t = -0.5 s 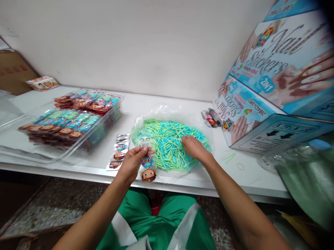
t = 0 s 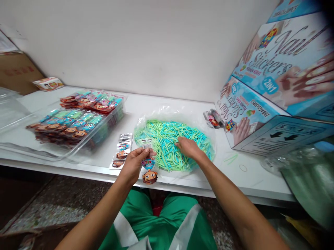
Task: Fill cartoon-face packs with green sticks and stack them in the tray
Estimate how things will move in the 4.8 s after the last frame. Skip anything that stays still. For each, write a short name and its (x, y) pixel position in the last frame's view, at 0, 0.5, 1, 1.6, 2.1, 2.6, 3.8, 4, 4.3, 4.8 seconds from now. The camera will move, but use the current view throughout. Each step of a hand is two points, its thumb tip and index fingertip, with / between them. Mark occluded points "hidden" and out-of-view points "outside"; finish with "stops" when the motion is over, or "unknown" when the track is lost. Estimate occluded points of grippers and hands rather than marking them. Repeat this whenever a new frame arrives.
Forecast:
cartoon-face pack: (149, 167) (168, 166) (164, 158) (153, 164) (158, 169) (166, 162) (164, 167) (166, 171) (163, 172) (163, 176)
bunch of green and blue sticks: (177, 142) (182, 140) (178, 147) (190, 152) (187, 147) (177, 150) (184, 146) (180, 149) (182, 151) (179, 153)
left hand: (151, 149)/(152, 150) (168, 149)/(170, 150) (164, 143)/(167, 144) (154, 150)/(156, 150) (162, 154)/(164, 155) (168, 147)/(171, 150) (173, 154)/(173, 155) (176, 160)/(177, 158) (174, 159)/(174, 163) (175, 164)/(177, 164)
right hand: (176, 144)/(179, 145) (186, 130)/(182, 133) (175, 149)/(174, 153) (188, 154)/(190, 156) (185, 150)/(188, 151) (184, 154)/(180, 156) (181, 151)/(181, 153) (178, 152)/(181, 156) (181, 155)/(183, 159) (178, 157)/(181, 161)

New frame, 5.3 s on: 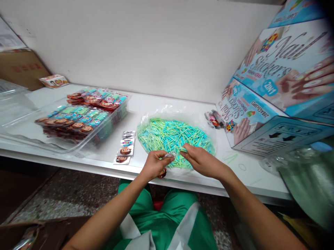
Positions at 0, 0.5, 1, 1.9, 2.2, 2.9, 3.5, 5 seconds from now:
cartoon-face pack: (163, 170) (169, 161) (177, 164) (165, 175) (167, 180) (167, 181) (165, 184) (163, 184)
bunch of green and blue sticks: (183, 150) (177, 158) (178, 162) (170, 151) (174, 150) (173, 152) (175, 151) (173, 153)
left hand: (175, 158)/(172, 162) (171, 159)/(172, 162) (178, 167)/(178, 168) (173, 149)/(173, 156) (179, 155)/(178, 162) (175, 154)/(176, 160) (176, 157)/(179, 163) (175, 157)/(178, 163)
right hand: (182, 155)/(186, 158) (181, 162)/(184, 162) (186, 165)/(171, 150) (184, 136)/(180, 134) (172, 136)/(167, 137) (179, 149)/(177, 149) (178, 149)/(178, 150) (176, 150)/(174, 150)

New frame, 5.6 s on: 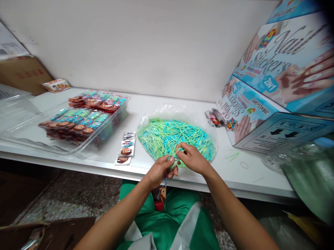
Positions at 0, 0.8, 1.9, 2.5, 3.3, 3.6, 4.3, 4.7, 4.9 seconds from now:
cartoon-face pack: (164, 185) (164, 184) (167, 161) (172, 153) (75, 118) hidden hidden hidden hidden
bunch of green and blue sticks: (174, 153) (175, 156) (169, 144) (171, 145) hidden hidden hidden hidden hidden
left hand: (175, 157)/(176, 162) (175, 158)/(179, 165) (171, 150)/(172, 150) (172, 157)/(170, 150) (83, 116)/(73, 107) (118, 132)/(115, 131) (123, 145)/(121, 145) (116, 142)/(116, 142) (121, 139)/(122, 139)
right hand: (178, 153)/(177, 154) (178, 150)/(178, 153) (176, 148)/(174, 152) (180, 140)/(180, 143) (185, 146)/(184, 148) (185, 146)/(181, 145) (188, 150)/(184, 150) (185, 152)/(183, 153) (178, 151)/(176, 152)

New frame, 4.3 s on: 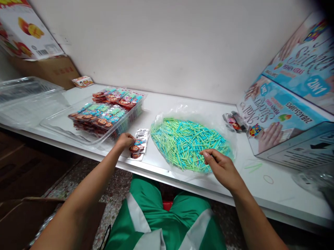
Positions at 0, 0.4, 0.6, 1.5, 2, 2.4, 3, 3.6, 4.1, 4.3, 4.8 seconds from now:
cartoon-face pack: (139, 144) (137, 143) (140, 140) (167, 184) (168, 183) (178, 169) (173, 167) (191, 160) (180, 134) (180, 142) (180, 155)
bunch of green and blue sticks: hidden hidden hidden hidden hidden (200, 134) (202, 127) (200, 133) (184, 147) stops
left hand: (137, 140)/(134, 140) (131, 138)/(130, 137) (137, 135)/(137, 135) (175, 167)/(174, 170) (176, 172)/(178, 166) (177, 171)/(175, 174) (181, 157)/(178, 156) (194, 150)/(194, 147) (185, 130)/(182, 131) (183, 132)/(180, 132) (183, 143)/(185, 142)
right hand: (205, 154)/(200, 154) (202, 156)/(198, 157) (194, 154)/(191, 154) (194, 160)/(193, 163) (188, 154)/(187, 152) (197, 138)/(200, 141) (199, 128)/(198, 133) (197, 134)/(192, 132) (187, 151)/(186, 152) (188, 152)/(187, 154) (194, 155)/(192, 155)

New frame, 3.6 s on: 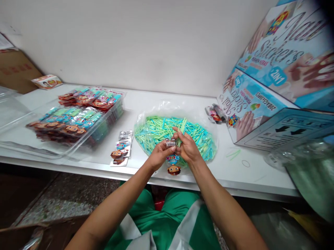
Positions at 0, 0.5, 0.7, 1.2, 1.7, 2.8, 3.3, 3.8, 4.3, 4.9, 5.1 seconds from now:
cartoon-face pack: (173, 160) (159, 134) (161, 142) (163, 155) (161, 165) (164, 157) (175, 163) (167, 187) (165, 188) stops
bunch of green and blue sticks: (182, 130) (168, 146) (169, 148) (169, 146) (174, 146) (173, 156) (176, 159) (175, 163) (169, 156) stops
left hand: (176, 148)/(177, 145) (165, 129)/(163, 130) (164, 132)/(162, 131) (166, 142)/(168, 141) (169, 151)/(170, 153) (170, 157)/(169, 160) (175, 164)/(175, 162) (183, 168)/(181, 172) (172, 161)/(175, 162) (173, 161)/(175, 163) (174, 162)/(175, 165)
right hand: (178, 132)/(174, 130) (171, 150)/(170, 151) (172, 151)/(171, 152) (178, 153)/(176, 153) (177, 153)/(174, 149) (177, 162)/(173, 160) (187, 161)/(172, 143) (167, 148)/(168, 152) (173, 153)/(173, 157) (174, 154)/(172, 154) (173, 154)/(173, 156)

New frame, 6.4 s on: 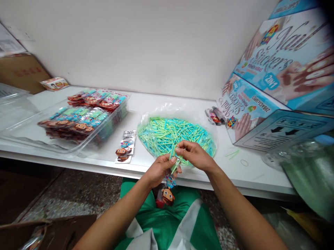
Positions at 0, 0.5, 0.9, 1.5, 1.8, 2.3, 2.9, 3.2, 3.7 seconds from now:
cartoon-face pack: (170, 185) (169, 185) (167, 183) (166, 186) (166, 184) (167, 186) (166, 182) (164, 178) (163, 162)
bunch of green and blue sticks: (174, 157) (175, 158) (173, 157) (173, 157) (174, 158) (173, 158) (175, 157) (174, 157) (166, 148)
left hand: (176, 159)/(179, 162) (175, 157)/(177, 160) (175, 156)/(177, 160) (176, 159)/(179, 163) (174, 157)/(178, 161) (177, 159)/(180, 164) (176, 157)/(178, 163) (173, 156)/(173, 160) (167, 150)/(168, 144)
right hand: (177, 150)/(177, 152) (180, 151)/(180, 154) (179, 151)/(176, 152) (176, 151)/(174, 154) (178, 154)/(178, 157) (176, 152)/(175, 154) (177, 148)/(174, 150) (195, 129)/(190, 130) (175, 146)/(172, 149)

